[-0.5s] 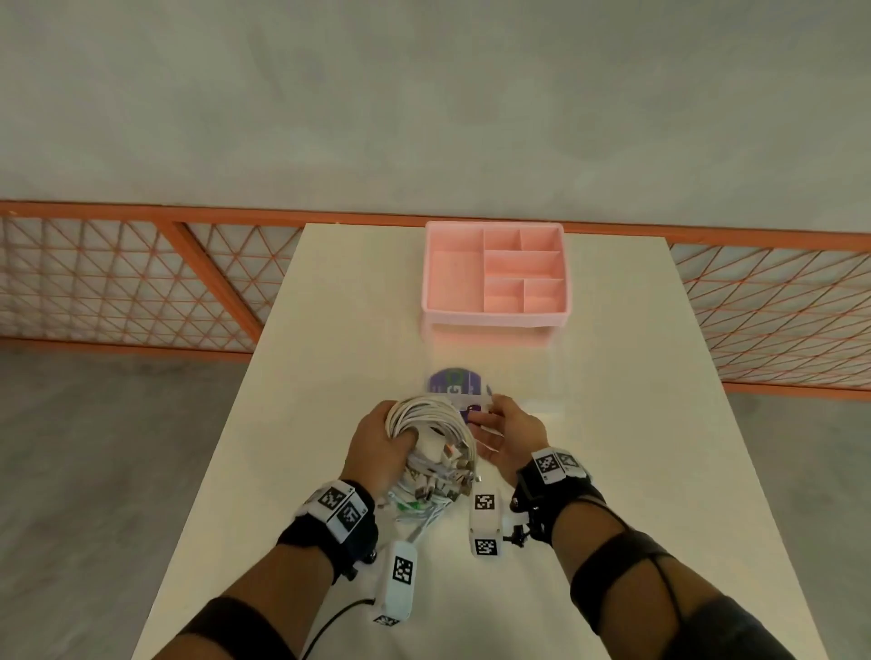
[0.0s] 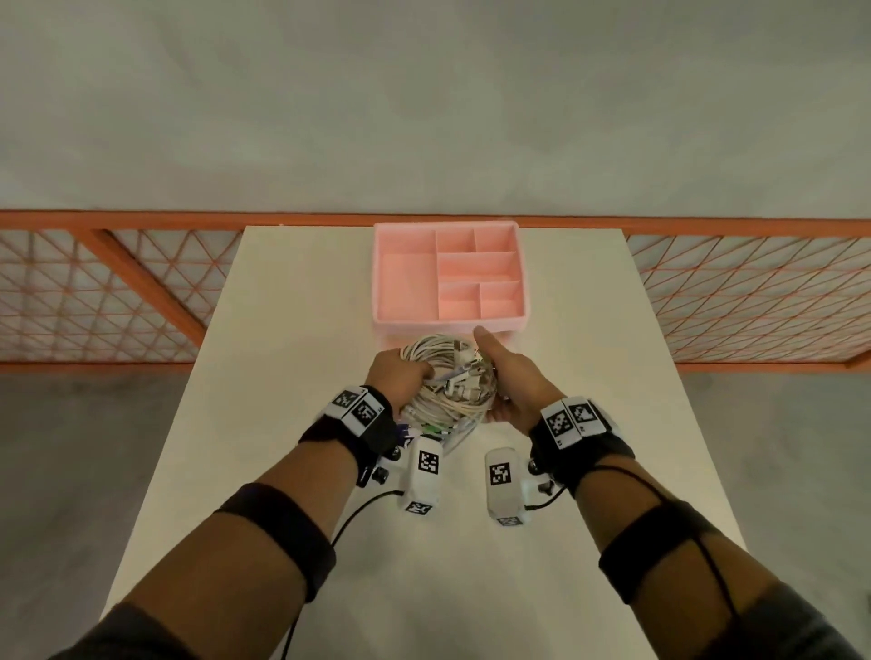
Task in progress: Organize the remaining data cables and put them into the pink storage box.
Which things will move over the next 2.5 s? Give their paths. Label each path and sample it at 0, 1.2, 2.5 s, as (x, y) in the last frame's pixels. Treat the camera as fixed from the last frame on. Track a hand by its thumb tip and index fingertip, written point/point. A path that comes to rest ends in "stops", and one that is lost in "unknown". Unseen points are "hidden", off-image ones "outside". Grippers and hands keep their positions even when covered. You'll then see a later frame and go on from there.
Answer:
coiled bundle of white data cables: (448, 381) (453, 367) (441, 363)
left hand: (431, 376)/(432, 369) (460, 366)/(417, 352) (362, 500)/(364, 498)
right hand: (474, 329)/(455, 370) (476, 349)/(484, 334) (460, 407)/(460, 369)

